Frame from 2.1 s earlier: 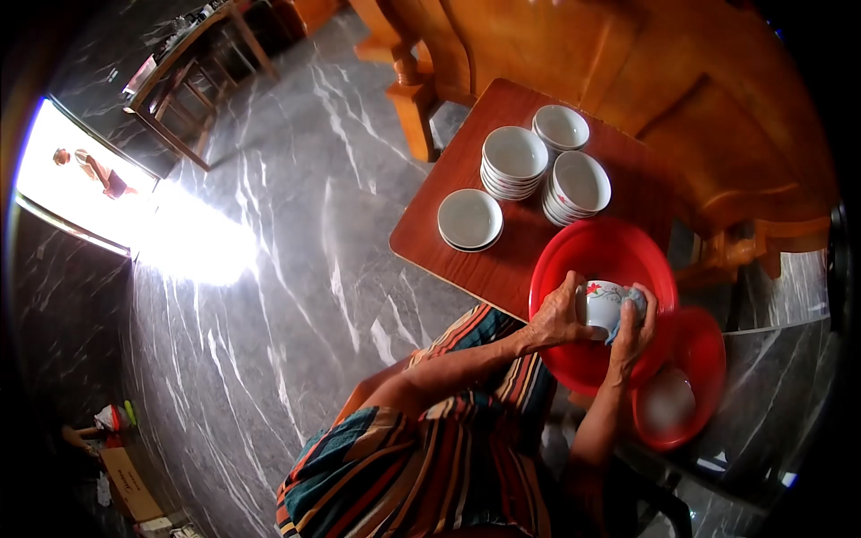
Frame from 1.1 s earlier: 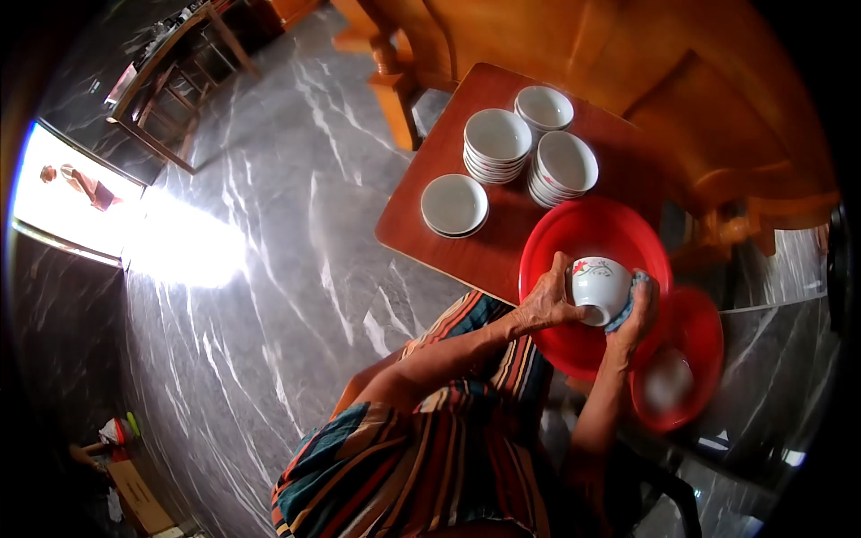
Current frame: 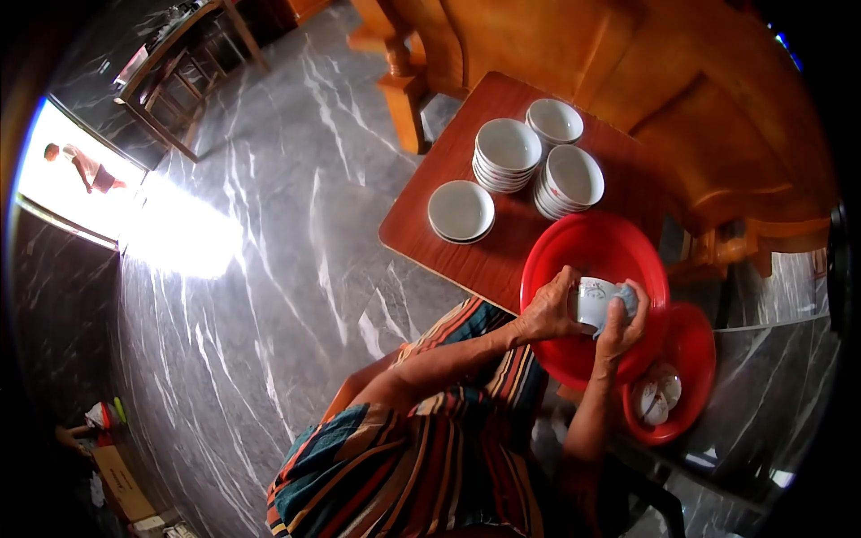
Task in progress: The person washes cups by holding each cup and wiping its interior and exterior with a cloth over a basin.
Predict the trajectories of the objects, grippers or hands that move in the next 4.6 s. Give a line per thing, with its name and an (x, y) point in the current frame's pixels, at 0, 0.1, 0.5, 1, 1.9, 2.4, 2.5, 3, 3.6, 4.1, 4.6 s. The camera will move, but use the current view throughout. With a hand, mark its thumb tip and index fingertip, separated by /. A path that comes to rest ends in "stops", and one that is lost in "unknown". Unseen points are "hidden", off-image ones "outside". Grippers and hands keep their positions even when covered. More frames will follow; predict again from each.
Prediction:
white ceramic bowl with red flower pattern: (597, 304) (598, 303) (603, 302) (599, 306) (597, 286) (601, 303) (599, 304) (596, 296) (612, 292) (605, 298) (593, 295)
blue cloth: (624, 301) (630, 303) (631, 321) (626, 310) (616, 323) (629, 316) (631, 306) (615, 302) (632, 325) (636, 315) (610, 290)
left hand: (590, 328)/(581, 279) (590, 328)/(578, 281) (592, 326)/(579, 283) (589, 333)/(582, 283) (590, 314)/(572, 271) (590, 328)/(583, 277) (587, 329)/(581, 277) (589, 321)/(580, 271) (596, 307)/(586, 289) (587, 296)/(598, 287) (588, 301)/(578, 299)
right hand: (619, 301)/(629, 282) (632, 301)/(636, 283) (652, 304)/(640, 291) (640, 299)/(635, 285) (642, 295)/(630, 282) (646, 300)/(638, 285) (636, 300)/(637, 285) (602, 304)/(620, 280) (658, 302)/(646, 288) (652, 295)/(642, 287) (610, 287)/(619, 266)

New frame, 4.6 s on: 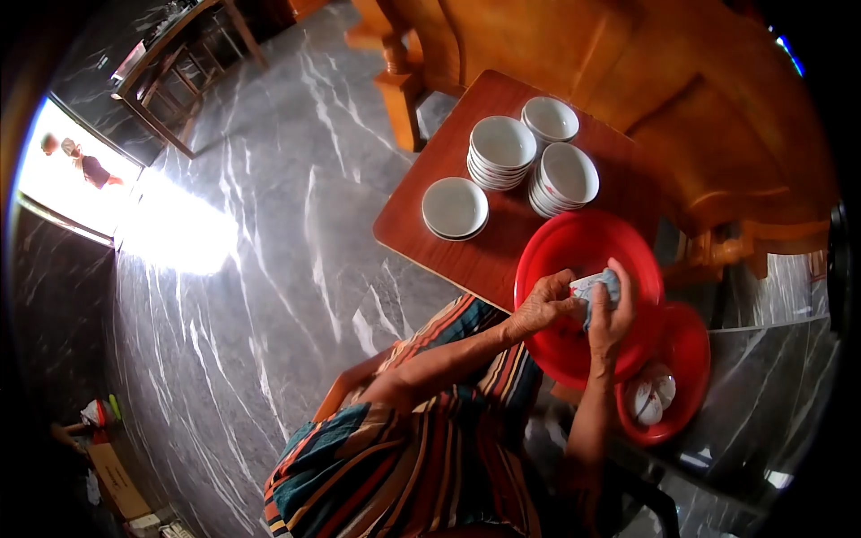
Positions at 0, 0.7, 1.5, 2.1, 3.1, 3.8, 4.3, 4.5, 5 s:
white ceramic bowl with red flower pattern: (587, 293) (590, 287) (589, 285) (582, 305) (600, 314) (575, 314) (591, 306) (594, 298) (599, 312)
blue cloth: (604, 289) (620, 293) (625, 289) (605, 289) (633, 307) (599, 297) (626, 302) (629, 303) (633, 310)
left hand: (581, 300)/(572, 297) (577, 287)/(580, 282) (576, 283)/(573, 287) (583, 303)/(579, 299) (588, 303)/(584, 298) (581, 321)/(573, 309) (586, 303)/(583, 294) (580, 286)/(589, 280) (581, 310)/(585, 287)
right hand: (603, 286)/(612, 265) (634, 285)/(629, 272) (626, 283)/(629, 275) (597, 285)/(605, 273) (653, 294)/(640, 285) (598, 295)/(605, 283) (646, 292)/(631, 281) (650, 291)/(636, 278) (654, 295)/(639, 282)

